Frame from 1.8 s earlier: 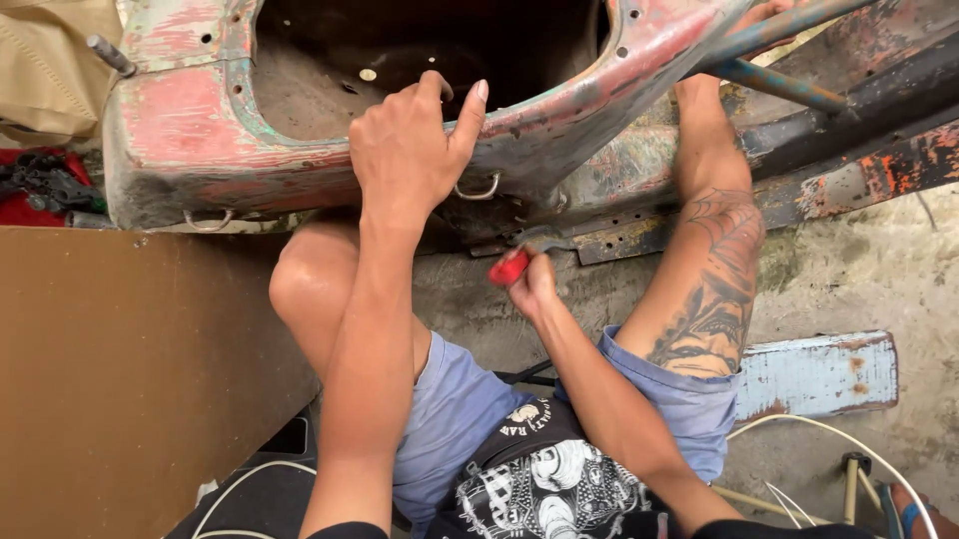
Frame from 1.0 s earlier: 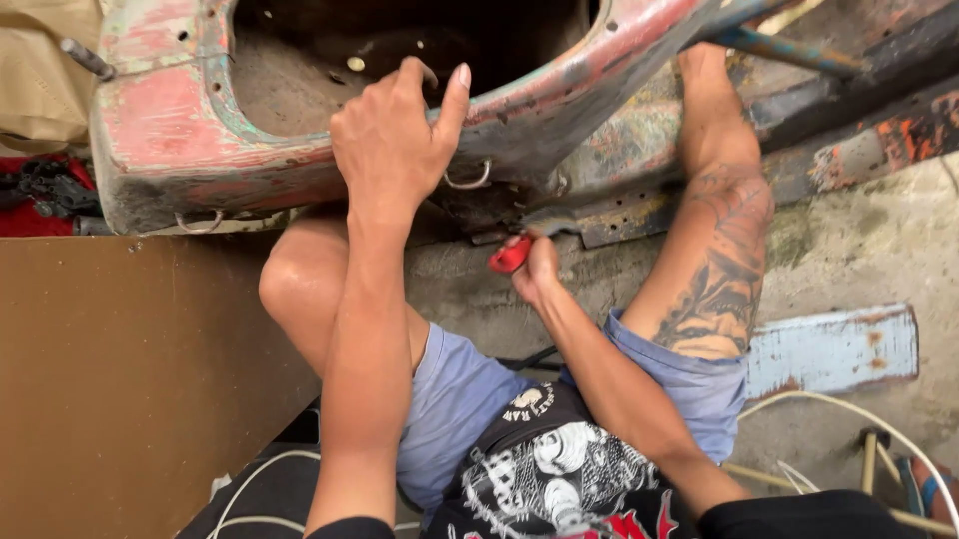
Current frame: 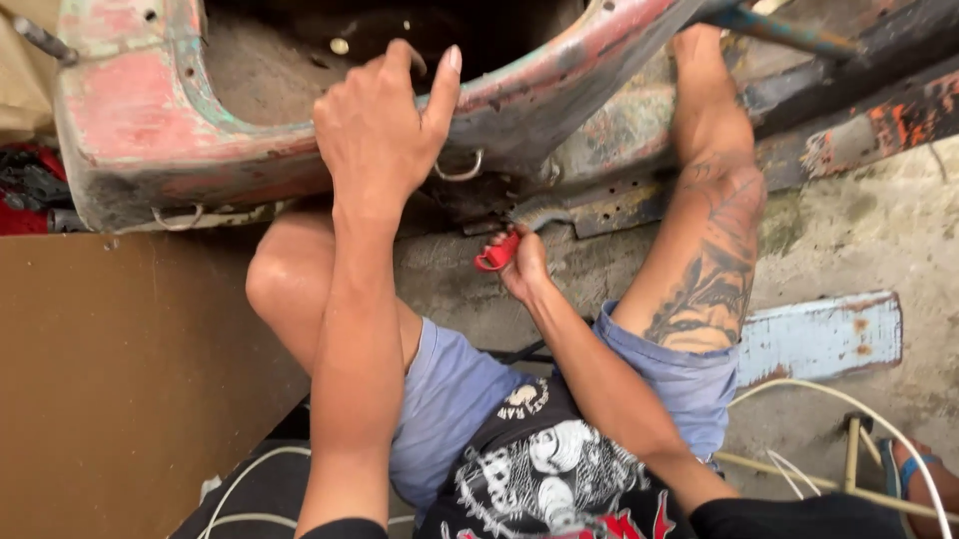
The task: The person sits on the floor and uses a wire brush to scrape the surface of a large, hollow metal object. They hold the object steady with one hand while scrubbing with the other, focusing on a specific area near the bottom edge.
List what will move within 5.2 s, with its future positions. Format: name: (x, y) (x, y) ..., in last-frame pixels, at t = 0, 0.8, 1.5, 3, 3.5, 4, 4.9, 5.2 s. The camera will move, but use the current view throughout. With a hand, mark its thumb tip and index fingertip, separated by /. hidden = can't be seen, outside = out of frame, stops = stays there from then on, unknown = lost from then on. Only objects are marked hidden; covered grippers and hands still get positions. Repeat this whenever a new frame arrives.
red-handled wire brush: (514, 237) (516, 231) (519, 224) (532, 232) (529, 235) (527, 234) (539, 221) (543, 215)
left hand: (449, 56)/(403, 89) (449, 59)/(404, 95) (446, 61)/(402, 95) outside (313, 430)/(319, 432) (282, 387)/(286, 399) (204, 505)/(215, 513) (229, 491)/(238, 498)
right hand: (519, 225)/(516, 224) (514, 225)/(515, 228) (520, 217)/(516, 221) (524, 221)/(517, 228) (521, 226)/(516, 231) (528, 226)/(520, 230) (537, 210)/(530, 212) (541, 208)/(534, 210)

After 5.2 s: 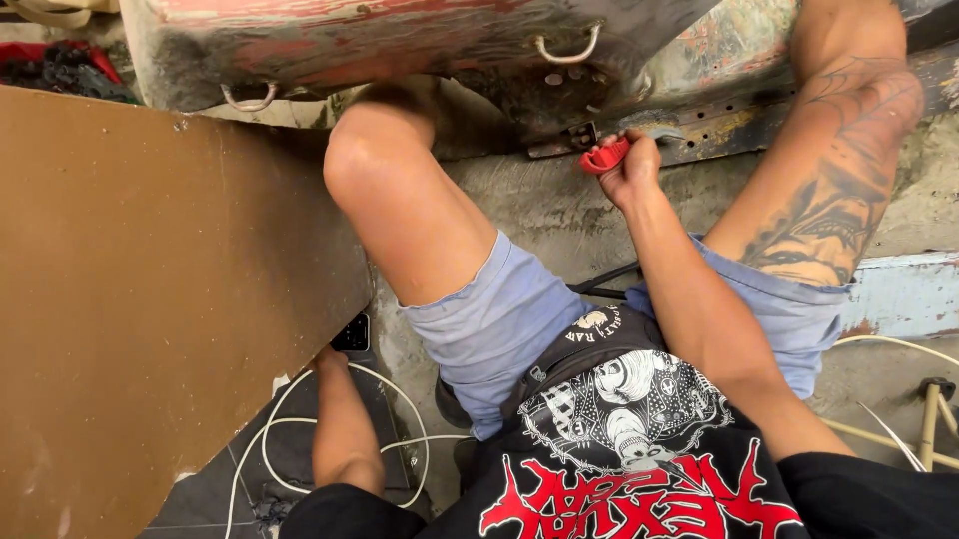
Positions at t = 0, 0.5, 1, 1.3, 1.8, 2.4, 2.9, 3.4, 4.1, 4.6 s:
left hand: (296, 401)/(303, 409) (315, 346)/(322, 350) (326, 339)/(323, 344) (339, 327)/(320, 340) (367, 329)/(320, 348) (332, 337)/(303, 353) (329, 350)/(320, 347) (335, 356)/(330, 350) (330, 349)/(321, 351) (332, 342)/(318, 352)

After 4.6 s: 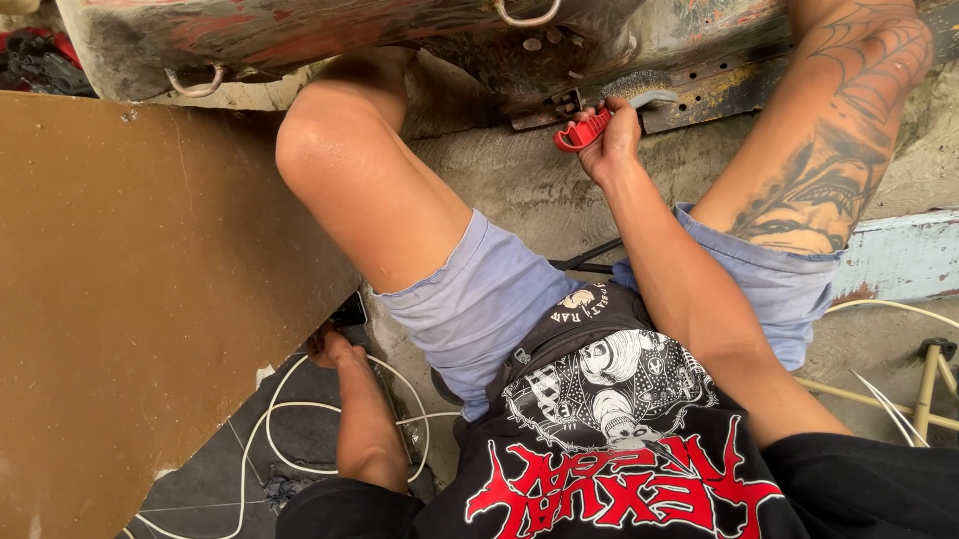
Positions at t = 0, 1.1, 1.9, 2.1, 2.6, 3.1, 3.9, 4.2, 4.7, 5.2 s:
left hand: (319, 324)/(306, 335) (319, 325)/(304, 336) (318, 320)/(308, 331) (317, 317)/(309, 330) (341, 306)/(329, 325) (350, 306)/(323, 332) (333, 318)/(332, 327) (330, 317)/(333, 327) (331, 310)/(333, 325) (323, 322)/(332, 327)

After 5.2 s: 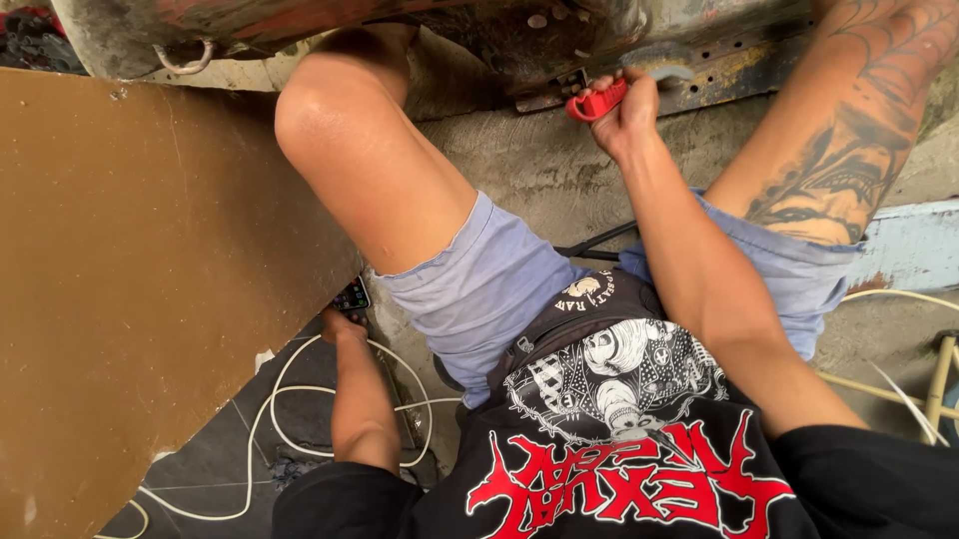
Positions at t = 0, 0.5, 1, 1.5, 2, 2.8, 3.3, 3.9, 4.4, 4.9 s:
red-handled wire brush: (625, 87) (627, 87) (628, 88) (615, 88) (615, 85) (623, 78) (612, 88) (604, 91) (614, 89) (612, 93)
left hand: (327, 307)/(337, 311) (328, 301)/(340, 303) (333, 305)/(340, 311) (348, 284)/(345, 301) (346, 281)/(342, 301) (373, 302)/(365, 315) (387, 308)/(385, 313) (405, 294)/(399, 295) (345, 300)/(360, 314) (350, 290)/(355, 319)
right hand: (621, 74)/(617, 77) (624, 72)/(623, 78) (622, 73)/(620, 77) (610, 74)/(608, 80) (614, 71)/(612, 76) (616, 64)/(614, 70) (603, 76)/(602, 77) (599, 76)/(598, 81) (608, 76)/(605, 79) (606, 82)/(604, 84)

